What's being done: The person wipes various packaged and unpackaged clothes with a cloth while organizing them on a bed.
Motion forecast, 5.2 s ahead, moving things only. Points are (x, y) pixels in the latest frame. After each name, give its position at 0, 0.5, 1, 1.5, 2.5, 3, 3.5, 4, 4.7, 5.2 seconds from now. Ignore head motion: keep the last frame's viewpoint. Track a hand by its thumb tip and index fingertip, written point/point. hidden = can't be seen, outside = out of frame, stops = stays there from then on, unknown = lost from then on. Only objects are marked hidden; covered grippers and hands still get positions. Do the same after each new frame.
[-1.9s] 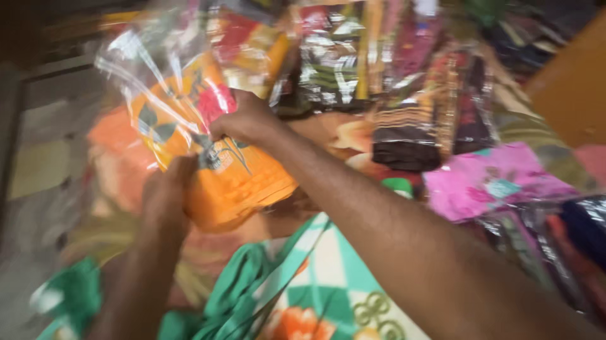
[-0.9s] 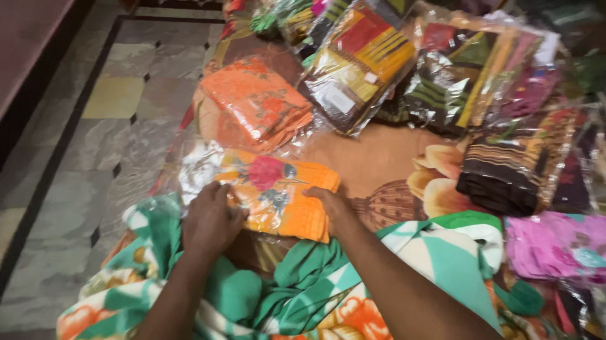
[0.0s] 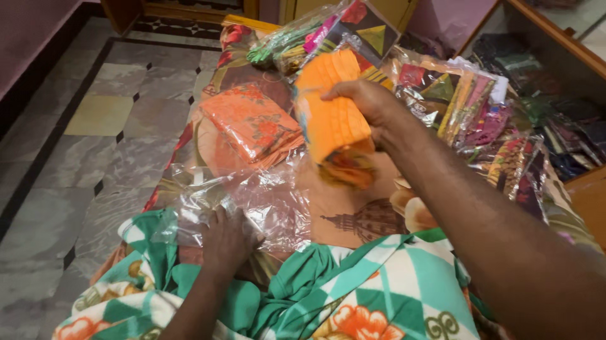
folded orange cloth with pink rose print: (333, 118) (242, 196) (283, 201) (285, 201) (278, 204) (280, 200) (286, 205) (296, 205) (289, 202) (288, 205)
clear plastic bag: (239, 208) (238, 234) (219, 221) stops
left hand: (261, 238)/(238, 207) (263, 253)/(252, 229) (262, 230)/(249, 220) (265, 251)/(260, 220) (224, 201)/(220, 193) (239, 204)/(247, 200) (277, 222)/(265, 207) (284, 223)/(278, 202) (298, 244)/(292, 220) (298, 252)/(291, 225)
right hand: (329, 96)/(320, 97) (280, 185)/(276, 180) (318, 194)/(328, 181) (327, 205)/(341, 194) (339, 192)/(341, 193) (253, 197)/(260, 186) (337, 187)/(344, 177) (295, 201)/(297, 199) (331, 195)/(339, 193) (334, 197)/(336, 201)

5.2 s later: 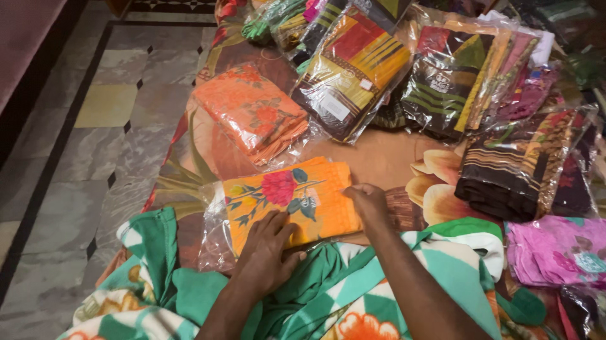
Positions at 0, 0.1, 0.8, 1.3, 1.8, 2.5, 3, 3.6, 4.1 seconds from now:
folded orange cloth with pink rose print: (292, 203) (295, 201) (267, 215) (225, 219) (278, 200) (271, 205) (288, 213) (298, 208) (293, 210)
left hand: (302, 257)/(293, 227) (302, 257)/(293, 229) (220, 220)/(216, 213) (167, 226)/(165, 214) (193, 219)/(191, 211) (196, 225)/(167, 217) (256, 222)/(236, 197) (251, 219)/(216, 196) (236, 212)/(201, 195)
right hand: (343, 190)/(346, 194) (350, 186)/(353, 189) (285, 211)/(285, 204) (314, 205)/(323, 196) (391, 171)/(395, 176) (382, 176)/(400, 167) (284, 212)/(293, 182) (356, 174)/(374, 153) (339, 177)/(355, 157)

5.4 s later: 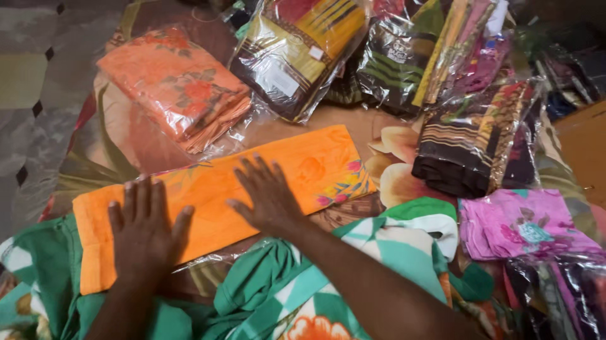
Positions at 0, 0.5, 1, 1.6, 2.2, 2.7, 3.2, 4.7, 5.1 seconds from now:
folded orange cloth with pink rose print: (223, 203) (237, 193) (232, 198) (164, 212) (168, 217) (149, 224) (147, 225) (157, 222) (157, 221)
left hand: (191, 210)/(158, 181) (176, 204)/(126, 182) (119, 236)/(97, 228) (105, 230)/(115, 216) (91, 208)/(84, 200) (99, 221)/(59, 197) (131, 223)/(91, 189) (163, 216)/(119, 182) (164, 215)/(120, 180)
right hand: (232, 204)/(240, 169) (328, 155)/(347, 132) (332, 148)/(345, 149) (95, 220)/(123, 213) (87, 238)/(97, 235) (146, 246)/(150, 205) (159, 238)/(164, 193) (209, 221)/(225, 183) (208, 221)/(225, 183)

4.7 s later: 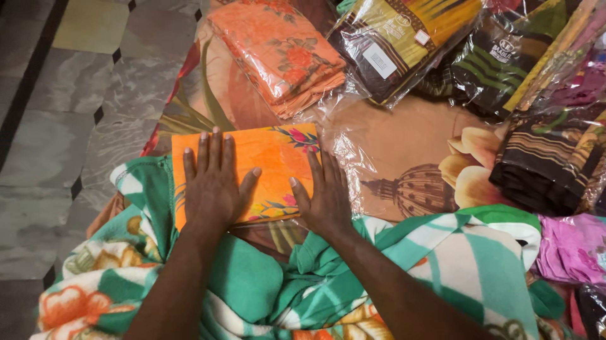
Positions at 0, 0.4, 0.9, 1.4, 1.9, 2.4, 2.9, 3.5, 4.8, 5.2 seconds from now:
folded orange cloth with pink rose print: (251, 175) (251, 174) (240, 175) (218, 171) (329, 147) (291, 178) (277, 161) (275, 176) (264, 178) (250, 184)
left hand: (257, 170)/(225, 135) (257, 169)/(226, 134) (260, 175)/(246, 169) (251, 152)/(239, 156) (334, 138)/(330, 122) (234, 166)/(235, 171) (263, 180)/(234, 162) (276, 207)/(233, 194) (302, 193)/(286, 166) (224, 182)/(207, 177)
right hand: (294, 183)/(312, 151) (292, 182)/(312, 151) (291, 169)/(298, 168) (262, 173)/(254, 167) (340, 137)/(307, 128) (341, 165)/(325, 157) (319, 168)/(319, 161) (329, 149)/(317, 162) (292, 157)/(271, 157) (270, 184)/(267, 168)

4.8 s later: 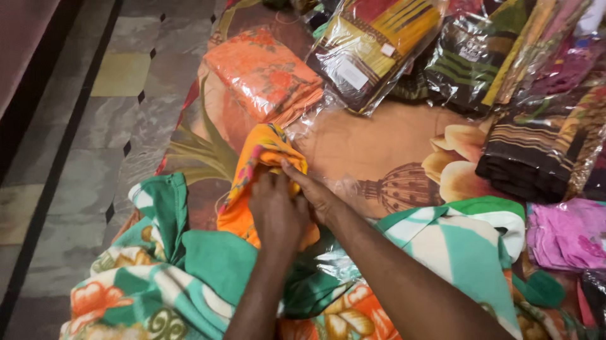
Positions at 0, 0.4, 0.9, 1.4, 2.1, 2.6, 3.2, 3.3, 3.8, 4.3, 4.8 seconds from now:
folded orange cloth with pink rose print: (263, 184) (253, 192) (263, 192) (269, 181) (321, 144) (371, 160) (354, 162) (351, 164) (308, 177) (347, 177) (343, 178)
clear plastic bag: (336, 231) (336, 231) (336, 231) (336, 231) (336, 193) (344, 189) (316, 199) (288, 182) (246, 157) (265, 173) (256, 172)
left hand: (296, 195)/(281, 172) (230, 190)/(217, 187) (249, 188)/(245, 180) (274, 181)/(252, 167) (331, 222)/(308, 195) (307, 191)/(298, 189) (273, 186)/(269, 184) (247, 183)/(242, 177) (265, 177)/(250, 155) (258, 192)/(243, 166) (285, 213)/(274, 187)
right hand: (285, 164)/(270, 167) (270, 191)/(269, 177) (270, 186)/(268, 157) (268, 165)/(263, 168) (320, 127)/(308, 128) (379, 134)/(362, 129) (356, 141)/(340, 141) (347, 146)/(333, 147) (302, 158)/(296, 157) (332, 161)/(329, 153) (332, 165)/(329, 154)

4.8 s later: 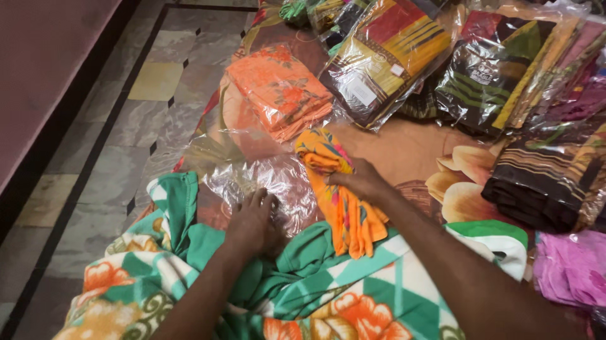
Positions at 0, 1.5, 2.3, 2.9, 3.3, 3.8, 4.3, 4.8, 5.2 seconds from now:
folded orange cloth with pink rose print: (339, 194) (343, 218) (311, 241) (287, 206) (285, 202) (283, 197) (286, 202) (281, 203) (272, 203)
clear plastic bag: (258, 184) (233, 184) (232, 174) (242, 170) (243, 174) (242, 170) (251, 176) (237, 179) (236, 180)
left hand: (283, 225)/(274, 199) (278, 202)/(275, 198) (289, 200)/(282, 186) (250, 200)/(283, 197) (230, 202)/(255, 186) (233, 203)/(251, 188) (241, 200)/(243, 195) (279, 215)/(269, 205) (274, 212)/(270, 207)
right hand: (329, 181)/(327, 170) (319, 217)/(315, 190) (290, 212)/(286, 199) (266, 201)/(270, 172) (271, 212)/(269, 198) (265, 220)/(255, 186) (307, 236)/(318, 232) (315, 205)/(320, 200) (296, 219)/(294, 215)

